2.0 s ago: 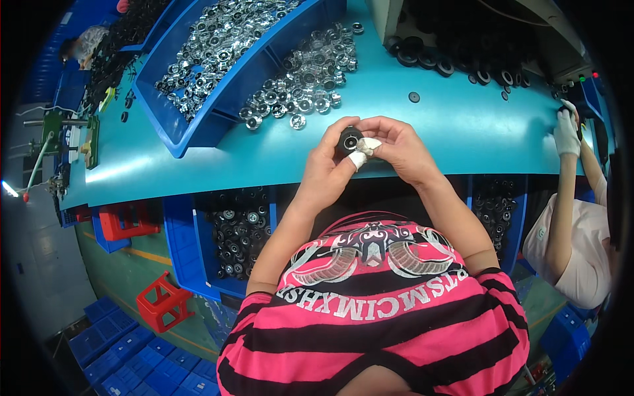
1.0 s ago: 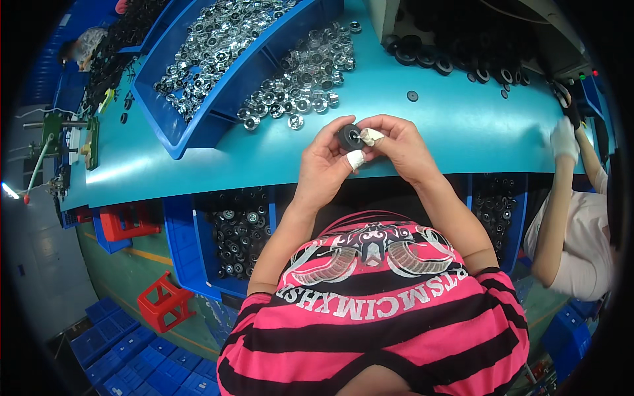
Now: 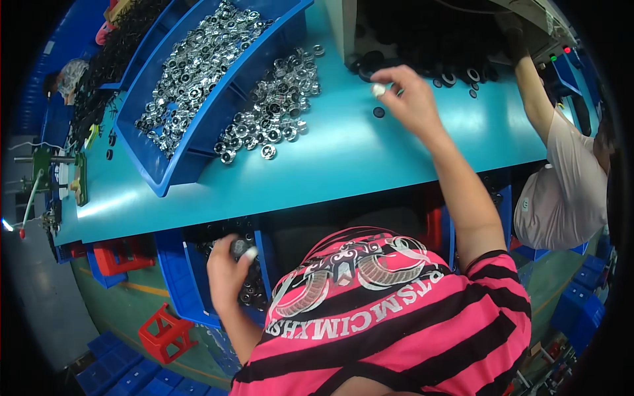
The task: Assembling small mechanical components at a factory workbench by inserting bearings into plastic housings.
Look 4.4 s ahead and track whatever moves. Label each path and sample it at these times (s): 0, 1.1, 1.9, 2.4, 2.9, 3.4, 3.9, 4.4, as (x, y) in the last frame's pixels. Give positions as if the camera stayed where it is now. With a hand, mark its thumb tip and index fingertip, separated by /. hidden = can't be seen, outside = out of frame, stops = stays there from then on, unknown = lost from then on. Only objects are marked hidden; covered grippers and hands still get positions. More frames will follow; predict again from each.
black rubber tire: (373, 60) (315, 172) (310, 172) (310, 163) (314, 165) (310, 160) (312, 160) (316, 162)
chrome wheel hub: (301, 127) (301, 127) (300, 133) (332, 144) (340, 153) (338, 166) (337, 163) (327, 162)
left hand: (248, 254)/(233, 238) (327, 186)/(310, 158) (322, 186)/(304, 161) (308, 180)/(302, 149) (311, 186)/(304, 149) (296, 175)/(305, 162) (288, 165)/(308, 146) (291, 164)/(312, 147)
right hand: (375, 93)/(374, 81) (325, 141)/(319, 128) (313, 139)/(304, 124) (337, 156)/(331, 134) (345, 168)/(335, 145) (338, 179)/(333, 158) (339, 175)/(334, 152) (335, 173)/(330, 150)

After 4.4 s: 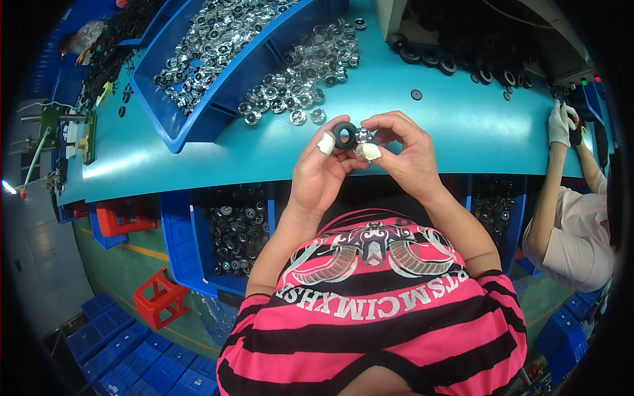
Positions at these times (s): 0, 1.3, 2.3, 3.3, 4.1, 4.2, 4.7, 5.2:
black rubber tire: (345, 136) (345, 136) (347, 136) (345, 138) (349, 133) (359, 132) (349, 135) (354, 137)
chrome wheel hub: (364, 136) (350, 144) (347, 138) (346, 139) (349, 134) (360, 133) (349, 136) (354, 138)
left hand: (323, 133)/(345, 118) (352, 142)/(355, 126) (351, 135)/(352, 123) (349, 135)/(349, 127) (351, 136)/(353, 121) (356, 140)/(357, 123) (349, 137)/(349, 119) (355, 139)/(352, 121)
right hand: (368, 148)/(366, 124) (365, 155)/(360, 134) (360, 148)/(356, 127) (363, 145)/(358, 129) (362, 140)/(356, 121) (368, 136)/(359, 119) (366, 140)/(356, 121) (370, 135)/(358, 120)

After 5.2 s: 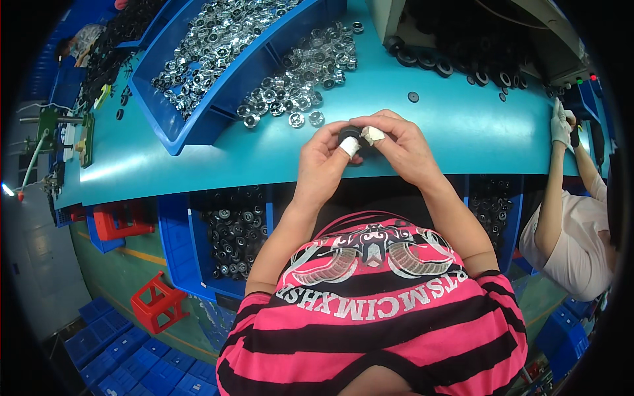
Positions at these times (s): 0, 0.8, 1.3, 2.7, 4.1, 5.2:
black rubber tire: (352, 139) (349, 143) (351, 138) (246, 212) hidden hidden
chrome wheel hub: (352, 140) (349, 144) (351, 138) (246, 212) hidden hidden
black rubber tire: (394, 45) (394, 45) (394, 45) (409, 53) (321, 157) (341, 144)
chrome wheel hub: (316, 119) (316, 119) (316, 119) (316, 119) (324, 113) (374, 132)
left hand: (353, 141)/(350, 124) (350, 141)/(352, 129) (353, 148)/(349, 120) (249, 224)/(237, 206) (298, 149)/(323, 131) (313, 135)/(340, 137)
right hand: (368, 137)/(355, 122) (366, 141)/(356, 130) (366, 138)/(355, 125) (395, 68)/(402, 52) (340, 133)/(328, 124) (374, 138)/(368, 127)

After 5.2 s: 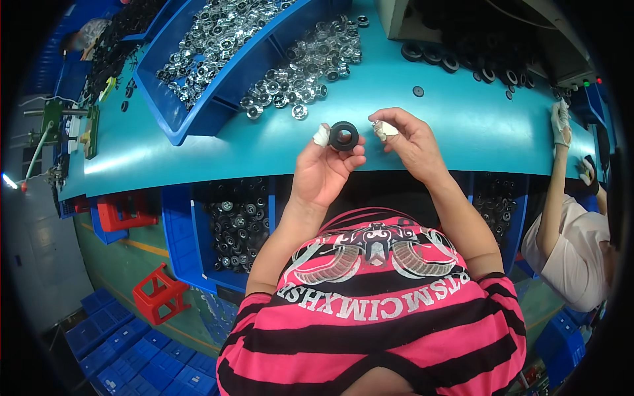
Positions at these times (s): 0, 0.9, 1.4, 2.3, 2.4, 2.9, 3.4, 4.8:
black rubber tire: (343, 137) (346, 128) (353, 128) (355, 132) (351, 132) (354, 130) (347, 131) (357, 129)
chrome wheel hub: (377, 126) (375, 129) (376, 126) (356, 136) (350, 136) (352, 134) (348, 133) (357, 131)
left hand: (316, 128)/(343, 130) (320, 125)/(341, 112) (332, 129)/(346, 112) (357, 135)/(358, 121) (352, 133)/(355, 121) (356, 133)/(358, 118) (353, 127)/(355, 116) (364, 145)/(358, 109)
right hand: (377, 132)/(372, 120) (379, 144)/(372, 119) (382, 139)/(372, 114) (372, 147)/(367, 120) (373, 146)/(369, 116) (364, 144)/(360, 127) (362, 147)/(357, 126) (363, 135)/(354, 122)

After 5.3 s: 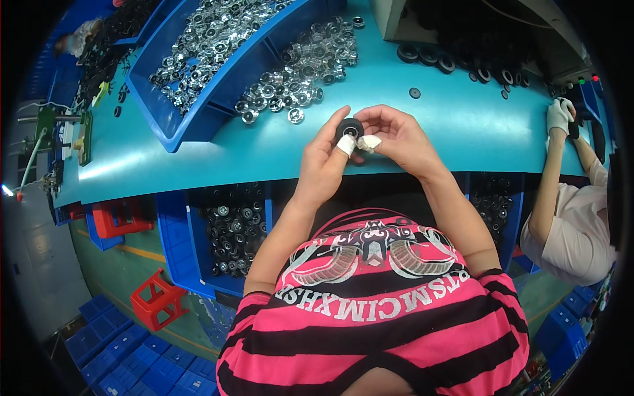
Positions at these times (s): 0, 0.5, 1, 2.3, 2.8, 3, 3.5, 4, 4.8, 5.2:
black rubber tire: (350, 132) (349, 134) (357, 134) (351, 137) (329, 150) (239, 201) (257, 196) (240, 205) hidden hidden
chrome wheel hub: (350, 133) (349, 135) (357, 135) (351, 137) (329, 150) (239, 201) (257, 196) (240, 205) hidden hidden
black rubber tire: (408, 53) (408, 53) (408, 53) (408, 53) (408, 53) (408, 53) (401, 58) (358, 111) (346, 145) (302, 146)
left hand: (355, 141)/(350, 111) (350, 135)/(351, 118) (354, 138)/(353, 121) (361, 151)/(349, 124) (338, 162)/(322, 136) (252, 209)/(234, 194) (275, 197)/(248, 191) (250, 206)/(231, 198) (338, 153)/(338, 124) (290, 153)/(297, 128)
right hand: (364, 136)/(354, 117) (367, 140)/(355, 123) (369, 132)/(360, 115) (368, 132)/(355, 130) (376, 119)/(369, 113) (411, 76)/(412, 60) (409, 69)/(404, 47) (365, 126)/(358, 96) (348, 165)/(347, 123) (332, 138)/(320, 115)

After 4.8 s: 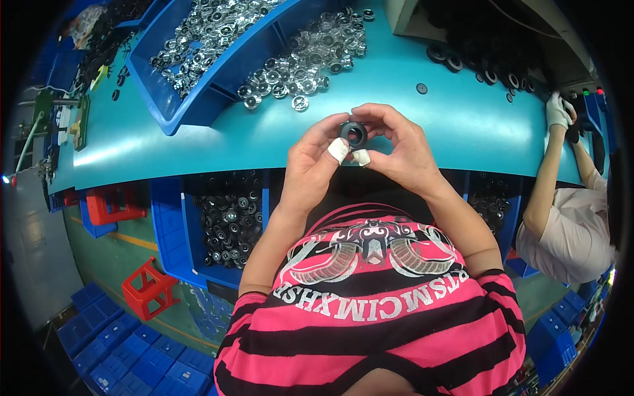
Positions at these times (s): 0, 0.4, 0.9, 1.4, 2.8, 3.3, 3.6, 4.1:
black rubber tire: (353, 135) (307, 134) (283, 150) (313, 140) (341, 138) (339, 138) (342, 137) (349, 131)
chrome wheel hub: (300, 103) (300, 103) (314, 120) (360, 121) (345, 144) (339, 141) (340, 139) (348, 135)
left hand: (344, 143)/(345, 114) (294, 140)/(302, 115) (252, 149)/(286, 127) (285, 137)/(315, 117) (354, 150)/(348, 120) (347, 140)/(346, 121) (347, 137)/(346, 117) (354, 131)/(357, 113)
right hand: (353, 156)/(355, 113) (338, 127)/(327, 103) (324, 123)/(310, 112) (358, 136)/(356, 115) (357, 150)/(351, 141) (356, 153)/(349, 132) (355, 148)/(349, 128) (360, 140)/(355, 119)

